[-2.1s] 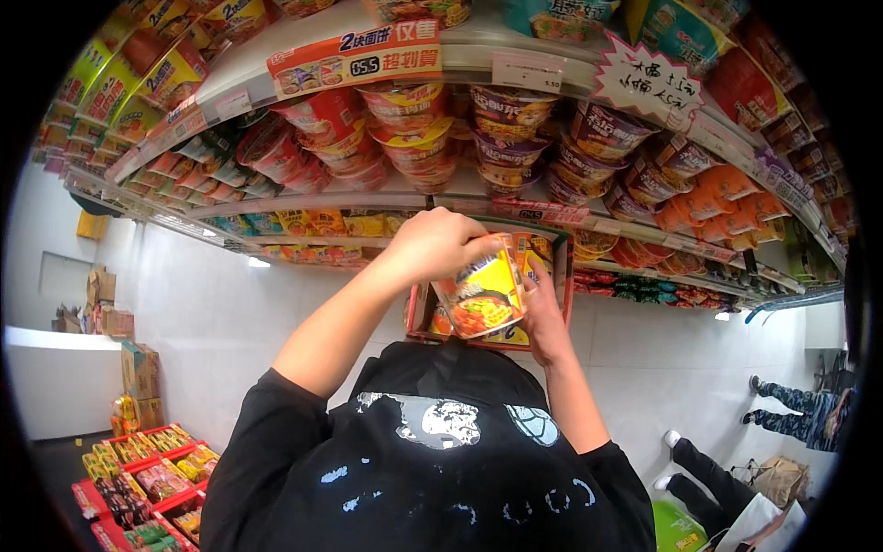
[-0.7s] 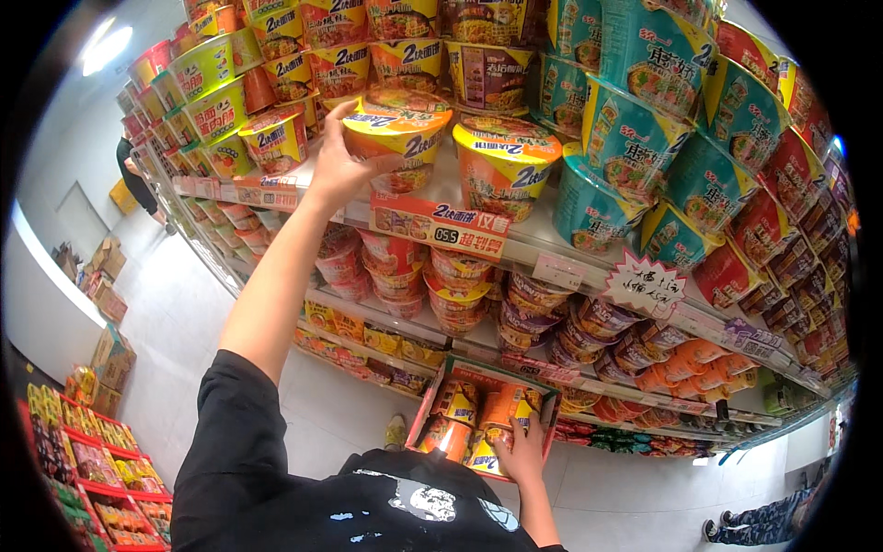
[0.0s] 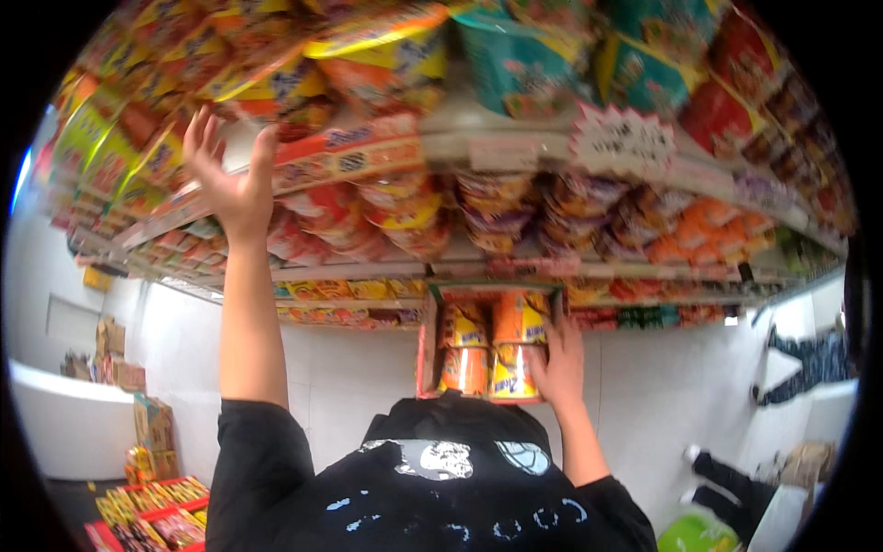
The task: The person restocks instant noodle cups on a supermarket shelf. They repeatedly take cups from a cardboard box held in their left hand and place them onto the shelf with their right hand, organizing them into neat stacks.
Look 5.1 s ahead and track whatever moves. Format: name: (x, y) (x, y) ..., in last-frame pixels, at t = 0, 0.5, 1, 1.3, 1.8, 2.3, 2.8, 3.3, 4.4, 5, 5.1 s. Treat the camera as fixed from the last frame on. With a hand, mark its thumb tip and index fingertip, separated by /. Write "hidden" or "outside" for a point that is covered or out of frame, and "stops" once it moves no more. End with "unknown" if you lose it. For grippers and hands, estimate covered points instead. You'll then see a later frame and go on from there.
orange and yellow noodle cup: (521, 317) (522, 318) (513, 320) (521, 318) (518, 317) (513, 309) (451, 352) (374, 329) (270, 229) (179, 140) (180, 139)
left hand: (272, 128)/(204, 114) (509, 313)/(495, 313) (514, 312)/(503, 305) (531, 307)/(511, 304) (528, 306)/(513, 306) (519, 300)/(497, 291) (410, 360)/(444, 313) (351, 384)/(317, 288) (206, 226)/(190, 214) (211, 196)/(197, 187) (211, 196)/(197, 187)
right hand: (532, 352)/(550, 323) (520, 366)/(553, 323) (513, 368)/(552, 325) (513, 369)/(556, 324) (509, 367)/(557, 326) (513, 365)/(560, 320) (531, 355)/(560, 322) (499, 364)/(498, 333) (255, 292)/(311, 184) (187, 147)/(177, 122) (186, 143)/(179, 117)

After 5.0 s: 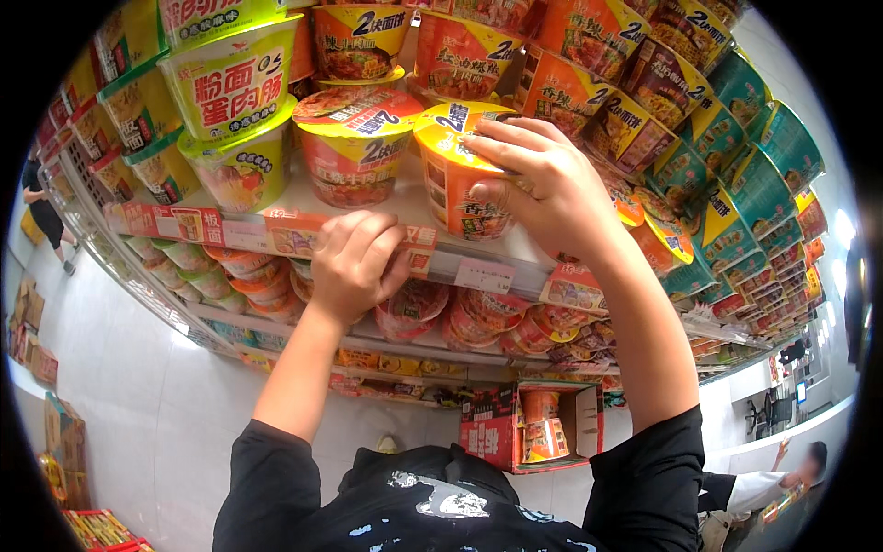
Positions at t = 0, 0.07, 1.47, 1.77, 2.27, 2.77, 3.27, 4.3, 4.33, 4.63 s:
orange and yellow noodle cup: (466, 168) (468, 168) (476, 173) (480, 174) stops
orange and yellow noodle cup: (545, 440) (545, 440) (545, 440) (545, 440) (545, 440) (545, 440) (529, 441) (588, 411) (592, 410) (712, 330)
left hand: (401, 247)/(398, 228) (401, 247)/(397, 229) (396, 247)/(397, 229) (399, 247)/(397, 229) (389, 240)/(393, 221) (361, 225)/(365, 209) (342, 286)/(334, 262) (594, 447)/(611, 420) (600, 446)/(617, 418) (683, 381)/(711, 329)
right hand: (481, 191)/(474, 142) (484, 185)/(479, 138) (497, 197)/(495, 150) (511, 199)/(505, 151) (541, 215)/(541, 167) (576, 430)/(586, 416) (522, 434)/(537, 411) (622, 410)/(577, 394) (621, 411)/(577, 393) (568, 430)/(563, 407)

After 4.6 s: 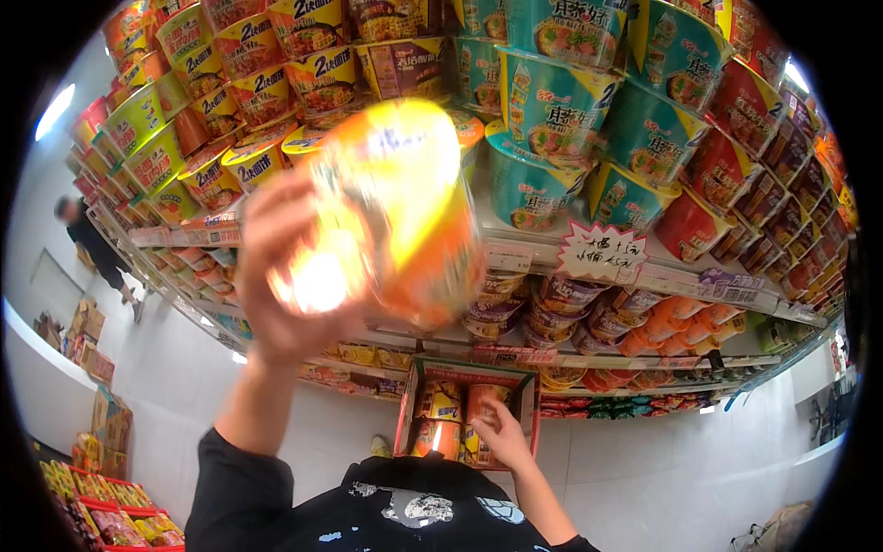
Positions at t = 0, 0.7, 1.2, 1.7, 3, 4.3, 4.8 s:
orange and yellow noodle cup: (386, 214) (416, 90) (423, 93) (420, 90) hidden hidden hidden
orange and yellow noodle cup: (441, 402) (441, 402) (441, 402) (441, 402) (439, 404) (454, 398) (466, 398)
left hand: (380, 310)/(323, 206) (409, 72)/(364, 36) (406, 71)/(355, 38) (414, 70)/(370, 48) (456, 406)/(419, 393) (451, 401)/(426, 372) (445, 447)/(411, 367)
right hand: (473, 424)/(482, 398) (467, 446)/(477, 429) (467, 444)/(476, 428) (468, 445)/(476, 429) (469, 452)/(477, 444) (478, 437)/(480, 434) (512, 398)/(488, 387)

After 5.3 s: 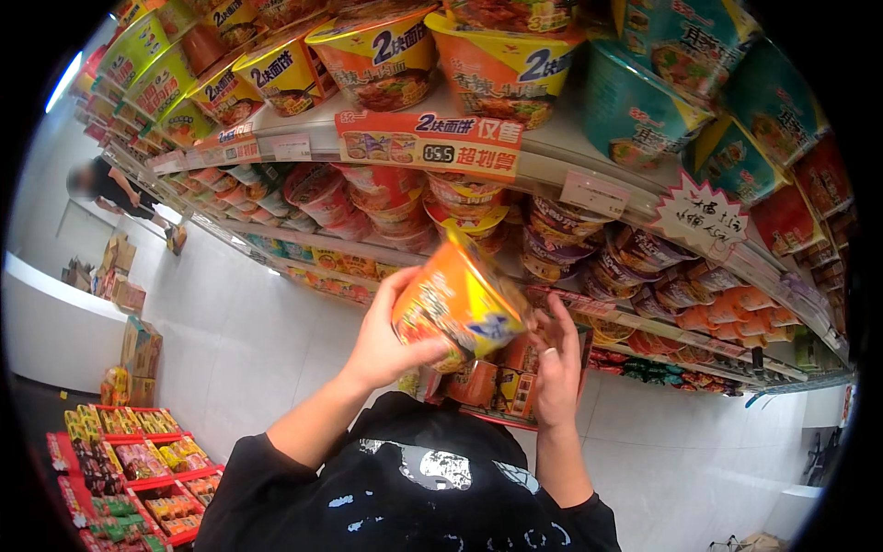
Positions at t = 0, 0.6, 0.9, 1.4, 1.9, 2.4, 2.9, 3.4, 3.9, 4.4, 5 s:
orange and yellow noodle cup: (459, 304) (430, 301) (272, 119) outside outside outside stops
orange and yellow noodle cup: (521, 353) (521, 353) (521, 353) (521, 353) (521, 353) (521, 353) (529, 347) (525, 349) (517, 341) (508, 341) (512, 354)
left hand: (449, 348)/(422, 272) (392, 365)/(364, 230) (250, 210)/(221, 103) outside outside (447, 346)/(469, 316) (455, 375)/(470, 350) (475, 353)/(486, 307) (482, 357)/(488, 303) (480, 357)/(489, 304) (496, 389)/(478, 305)
right hand: (542, 347)/(546, 301) (431, 360)/(483, 283) (442, 353)/(470, 321) (457, 385)/(470, 378) (459, 386)/(472, 379) (444, 384)/(458, 377) (516, 349)/(546, 345) (509, 352)/(562, 340) (501, 352)/(551, 338) (495, 344)/(545, 329) (509, 362)/(552, 334)

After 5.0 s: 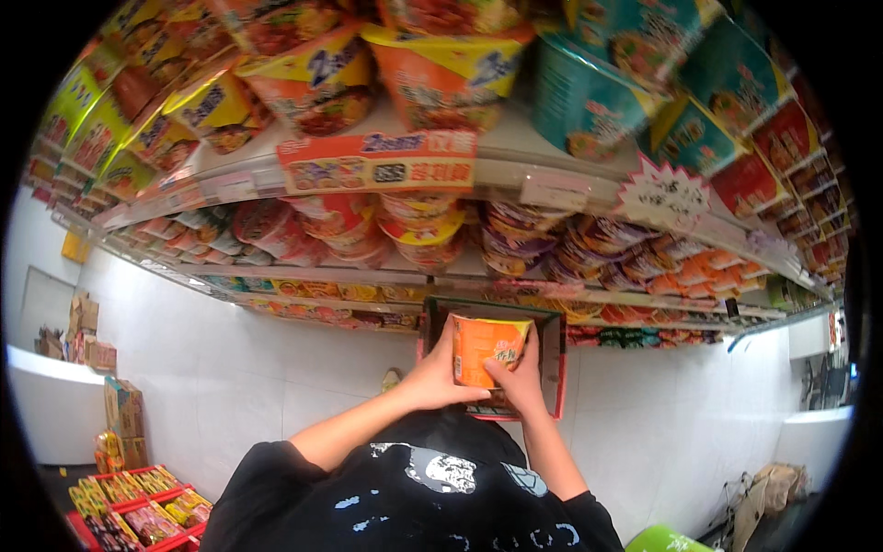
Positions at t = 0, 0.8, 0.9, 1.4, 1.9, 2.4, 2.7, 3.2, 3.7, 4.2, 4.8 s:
orange and yellow noodle cup: (490, 352) (325, 291) (274, 265) (173, 54) (194, 46) (169, 54) stops
orange and yellow noodle cup: (460, 378) (460, 378) (460, 378) (460, 378) (460, 378) (460, 378) (460, 378) (453, 379) (449, 391) (479, 357) (476, 332)
left hand: (481, 390)/(447, 311) (314, 346)/(313, 261) (273, 344)/(274, 250) (178, 90)/(166, 42) (194, 78)/(186, 30) (241, 229)/(211, 191) (402, 364)/(417, 331) (426, 381)/(439, 367) (419, 381)/(435, 365) (419, 375)/(434, 353) (469, 376)/(456, 326)
right hand: (488, 360)/(525, 324) (402, 366)/(438, 296) (411, 361)/(443, 304) (423, 387)/(443, 370) (431, 379)/(445, 374) (425, 380)/(439, 382) (418, 385)/(436, 371) (464, 373)/(479, 357) (428, 377)/(444, 365) (481, 343)/(490, 321) (485, 356)/(520, 321)

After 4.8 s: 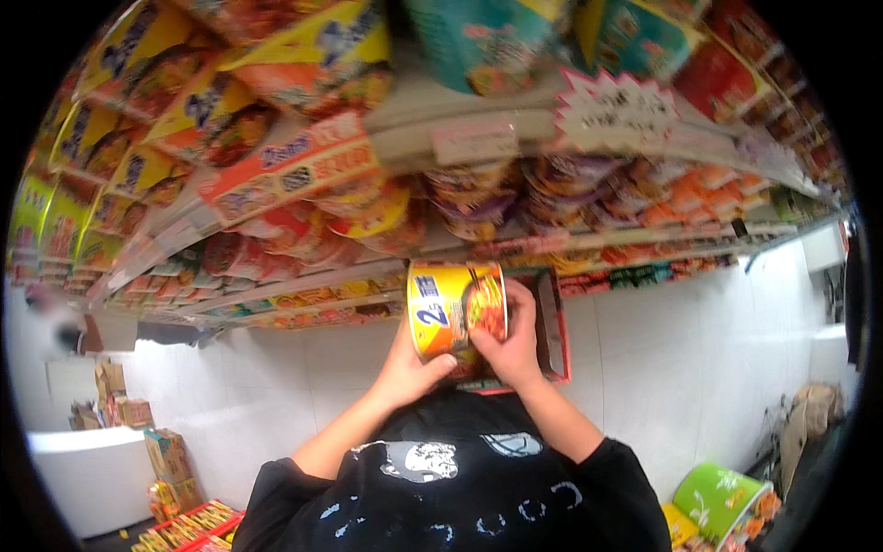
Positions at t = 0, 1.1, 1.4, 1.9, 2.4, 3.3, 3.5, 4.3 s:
orange and yellow noodle cup: (457, 309) (284, 316) (93, 282) (57, 200) (65, 199) hidden hidden hidden
left hand: (453, 358)/(435, 307) (269, 383)/(228, 335) (114, 336)/(75, 315) (65, 211)/(41, 194) (53, 199)/(37, 185) unknown
right hand: (469, 333)/(500, 289) (315, 370)/(342, 284) (393, 347)/(414, 311) (416, 364)/(425, 346) (417, 364)/(424, 350) (411, 363)/(420, 350) (412, 363)/(418, 350) (401, 380)/(404, 370)

